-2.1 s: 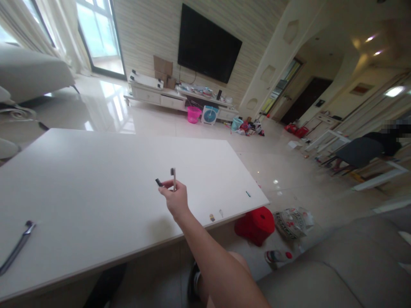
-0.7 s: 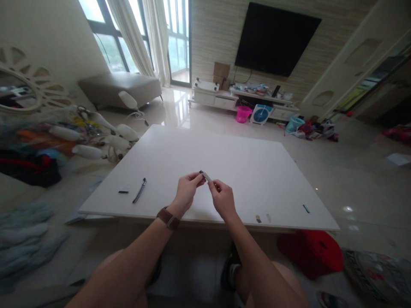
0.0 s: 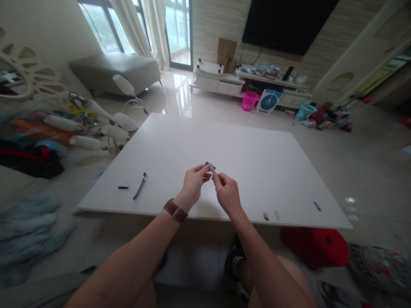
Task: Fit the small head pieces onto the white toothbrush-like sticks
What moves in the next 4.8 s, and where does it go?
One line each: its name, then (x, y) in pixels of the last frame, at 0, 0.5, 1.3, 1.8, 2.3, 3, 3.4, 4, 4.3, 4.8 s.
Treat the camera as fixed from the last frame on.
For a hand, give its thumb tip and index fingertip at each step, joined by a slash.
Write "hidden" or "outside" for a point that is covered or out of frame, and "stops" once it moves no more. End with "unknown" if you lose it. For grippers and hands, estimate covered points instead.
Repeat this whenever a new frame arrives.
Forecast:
white toothbrush with dark bristles: (215, 174) (223, 176) (225, 167) (223, 167) (225, 167) (223, 168) (224, 168) (221, 168) stops
small black razor-like head piece: (210, 165) (209, 170) (219, 164) (215, 167) (217, 167) (216, 165) (218, 164) (214, 166) stops
left hand: (213, 166)/(212, 167) (212, 170)/(210, 170) (220, 164)/(222, 165) (211, 169)/(217, 167) (211, 169)/(215, 165) (216, 168)/(219, 166) (220, 168)/(222, 167) (216, 169)/(219, 169) stops
right hand: (214, 175)/(212, 184) (222, 176)/(218, 184) (218, 166)/(219, 168) (216, 169)/(217, 172) (218, 167)/(219, 170) (218, 167)/(217, 169) (218, 167)/(219, 170) (215, 168)/(216, 171) stops

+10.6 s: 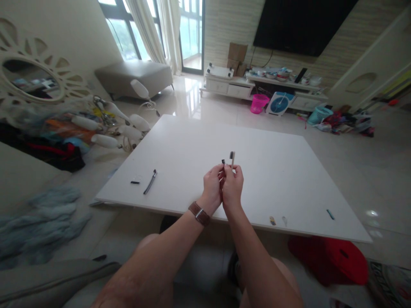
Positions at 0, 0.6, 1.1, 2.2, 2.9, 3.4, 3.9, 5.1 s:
white toothbrush with dark bristles: (232, 166) (222, 165) (223, 166) (225, 166) (234, 164) (227, 165) hidden (245, 168)
small black razor-like head piece: (223, 163) (216, 159) (218, 159) (217, 158) (220, 160) (220, 162) (229, 166) (233, 162)
left hand: (225, 164)/(224, 167) (216, 158)/(215, 158) (219, 160)/(218, 159) (219, 159)/(216, 158) (220, 162)/(218, 160) (220, 163)/(216, 160) (228, 167)/(223, 163) (233, 166)/(231, 166)
right hand: (227, 165)/(227, 169) (220, 165)/(217, 170) (223, 165)/(220, 170) (223, 166)/(220, 171) (229, 163)/(227, 168) (227, 165)/(225, 170) unknown

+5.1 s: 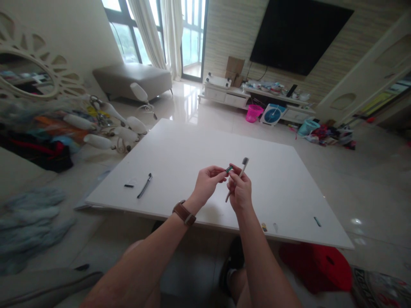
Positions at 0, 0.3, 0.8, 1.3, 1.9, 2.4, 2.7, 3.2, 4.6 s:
white toothbrush with dark bristles: (240, 175) (238, 175) (232, 174) (220, 175) (223, 173) (231, 169) (224, 171) stops
small black razor-like head piece: (229, 169) (228, 170) (220, 174) (215, 172) stops
left hand: (229, 173)/(227, 173) (228, 173)/(228, 173) (223, 179)/(225, 177) (216, 172)/(216, 173) stops
right hand: (230, 172)/(231, 165) (228, 171)/(229, 167) (221, 173)/(224, 177) (222, 173)/(218, 176) (226, 174)/(222, 177) (228, 171)/(224, 173) (224, 172)/(220, 175) stops

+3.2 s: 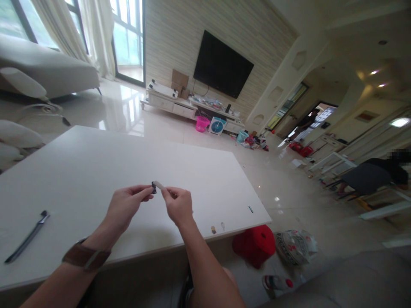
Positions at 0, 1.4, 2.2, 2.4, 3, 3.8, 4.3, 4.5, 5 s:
white toothbrush with dark bristles: (162, 188) (165, 187) (170, 185) (170, 186) (167, 188) (171, 184) (162, 190) (172, 185) (165, 187)

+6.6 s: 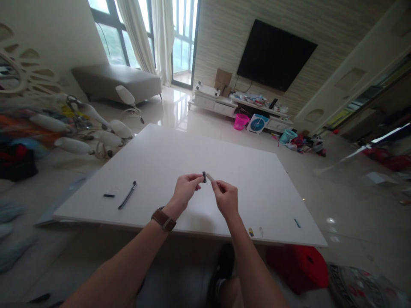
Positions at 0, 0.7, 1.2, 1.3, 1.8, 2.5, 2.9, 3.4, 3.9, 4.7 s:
white toothbrush with dark bristles: (213, 181) (214, 181) (223, 177) (226, 176) (215, 177) (224, 174) (218, 177) (216, 181) (221, 193) (214, 206)
right hand: (214, 181)/(211, 184) (214, 180)/(211, 183) (221, 178)/(218, 180) (223, 177)/(220, 178) (217, 178)/(214, 181) (221, 176)/(217, 178) (218, 178)/(214, 181) (217, 186)/(212, 181) (224, 196)/(220, 193) (218, 211)/(215, 209)

